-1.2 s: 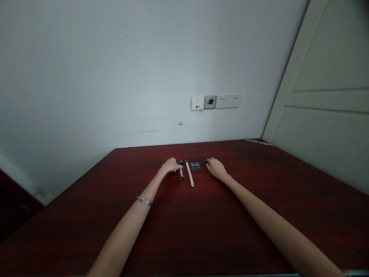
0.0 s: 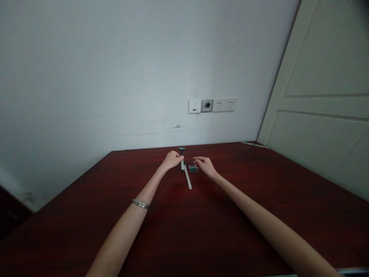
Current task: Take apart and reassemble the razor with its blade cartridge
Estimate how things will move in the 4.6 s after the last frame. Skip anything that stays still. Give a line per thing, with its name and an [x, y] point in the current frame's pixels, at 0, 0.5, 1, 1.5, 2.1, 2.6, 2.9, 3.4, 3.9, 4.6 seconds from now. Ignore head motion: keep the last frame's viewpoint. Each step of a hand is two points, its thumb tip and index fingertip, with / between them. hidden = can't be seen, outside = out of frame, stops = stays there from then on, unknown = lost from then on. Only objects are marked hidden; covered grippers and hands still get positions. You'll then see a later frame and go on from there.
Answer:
silver and black razor handle: [182, 161] [187, 160] [192, 160] [191, 165] [190, 170] stops
dark razor blade cartridge: [182, 148] [187, 146] [193, 149] [189, 152] [185, 157] [185, 159] [185, 160] [185, 160] [185, 160] [181, 162]
left hand: [183, 157]/[179, 164] [188, 156]/[186, 162] [180, 153]/[181, 159] [176, 153]/[183, 158] [181, 151]/[191, 154] stops
right hand: [196, 160]/[192, 159] [186, 163]/[184, 161] [186, 164]/[187, 159] [186, 164]/[186, 161] [187, 158]/[187, 167] [187, 160]/[185, 170] [186, 161]/[185, 170] [185, 161]/[187, 169] [186, 160]/[187, 169] [187, 157]/[189, 167]

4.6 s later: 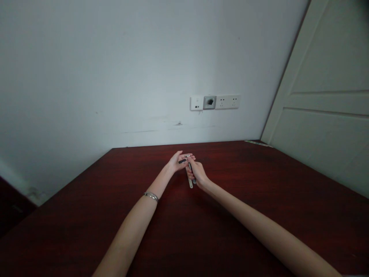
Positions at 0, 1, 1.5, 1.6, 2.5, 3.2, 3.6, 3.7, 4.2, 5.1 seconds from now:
silver and black razor handle: [191, 169] [195, 166] [190, 160] [190, 157] [188, 157] [182, 154] stops
dark razor blade cartridge: [182, 161] [174, 166] stops
white toothbrush: [190, 182] [190, 182] [190, 182] [190, 182] [190, 182] [190, 182] [190, 182] [187, 174] [187, 173] [202, 144]
left hand: [183, 152]/[191, 154] [171, 152]/[178, 158] [175, 148]/[177, 150] [177, 147]/[179, 150] [192, 162]/[191, 162] [186, 159]/[186, 158] stops
right hand: [188, 156]/[190, 166] [192, 158]/[187, 160] [189, 155]/[186, 157] [188, 151]/[187, 154] [186, 153]/[188, 153] [183, 172]/[188, 172] [183, 173]/[188, 172] [184, 173]/[188, 173] [187, 172]/[189, 172] [199, 144]/[196, 144]

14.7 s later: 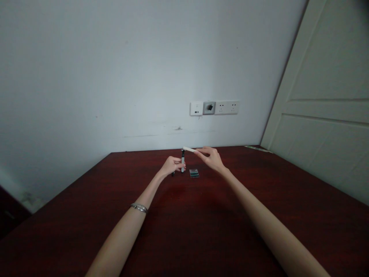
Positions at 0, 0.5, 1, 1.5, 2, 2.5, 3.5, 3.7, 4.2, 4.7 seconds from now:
white toothbrush: [200, 153] [203, 154] [195, 165] [192, 165] [190, 169] [189, 169] [187, 169] [188, 169] [187, 169] [202, 154]
right hand: [196, 152]/[194, 151] [199, 152]/[198, 154] [189, 155]/[188, 157] [186, 158]/[186, 160] [185, 160]/[185, 163] [185, 159]/[184, 162] [184, 162]/[183, 165] [185, 161]/[184, 164] [184, 162]/[183, 165] [195, 150]/[197, 159]

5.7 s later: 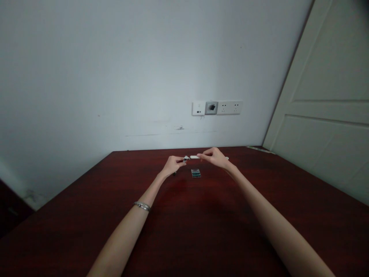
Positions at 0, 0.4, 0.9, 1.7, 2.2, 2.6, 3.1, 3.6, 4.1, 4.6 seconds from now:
right hand: [199, 155]/[202, 162] [196, 156]/[201, 163] [195, 156]/[200, 163] [195, 155]/[200, 163] [201, 150]/[205, 156] [192, 153]/[196, 156] [192, 155]/[197, 158] [194, 154]/[199, 157] [198, 152]/[203, 156] [198, 152]/[202, 157]

